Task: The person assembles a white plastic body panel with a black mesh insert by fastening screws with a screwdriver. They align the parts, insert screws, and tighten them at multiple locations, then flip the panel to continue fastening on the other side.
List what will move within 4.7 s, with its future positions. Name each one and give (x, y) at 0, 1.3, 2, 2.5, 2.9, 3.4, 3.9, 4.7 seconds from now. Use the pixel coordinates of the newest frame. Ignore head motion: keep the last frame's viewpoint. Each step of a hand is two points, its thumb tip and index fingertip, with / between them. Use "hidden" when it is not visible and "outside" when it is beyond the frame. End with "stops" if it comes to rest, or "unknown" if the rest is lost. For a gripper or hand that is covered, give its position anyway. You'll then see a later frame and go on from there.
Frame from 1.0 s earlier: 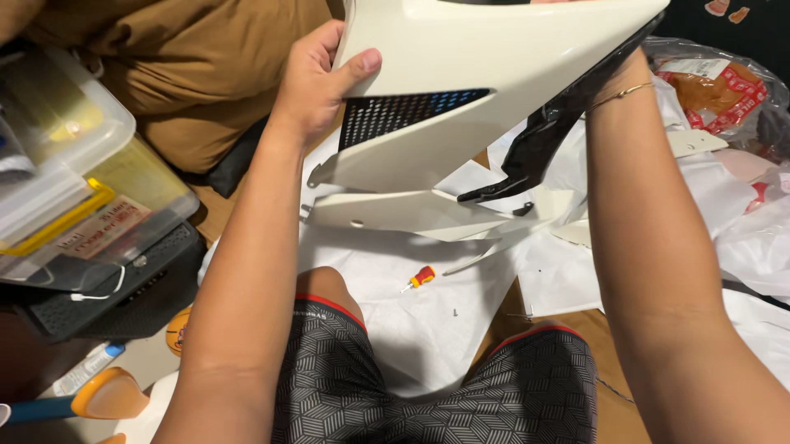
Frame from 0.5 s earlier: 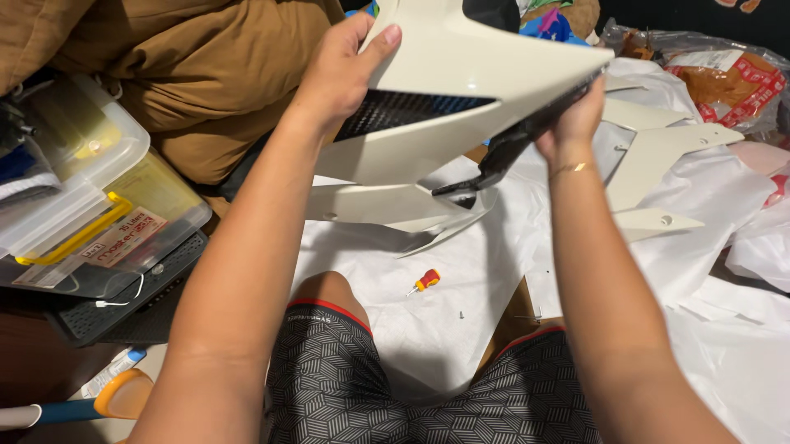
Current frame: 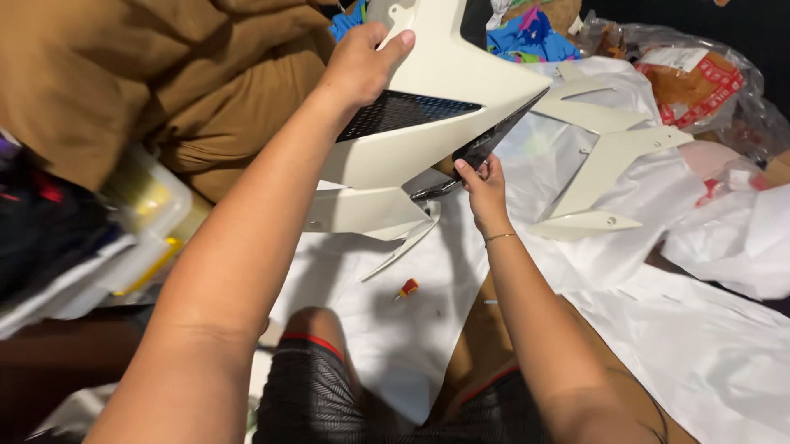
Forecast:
white plastic body panel with black mesh insert: (426, 130) outside outside outside outside outside outside outside
left hand: (410, 35)/(393, 56) (310, 132)/outside (494, 53)/outside (726, 105)/outside (765, 115)/outside (753, 153)/outside (680, 112)/(673, 31) outside
right hand: (459, 164)/(472, 151) (603, 9)/(620, 38) outside/(754, 21) outside outside outside outside outside

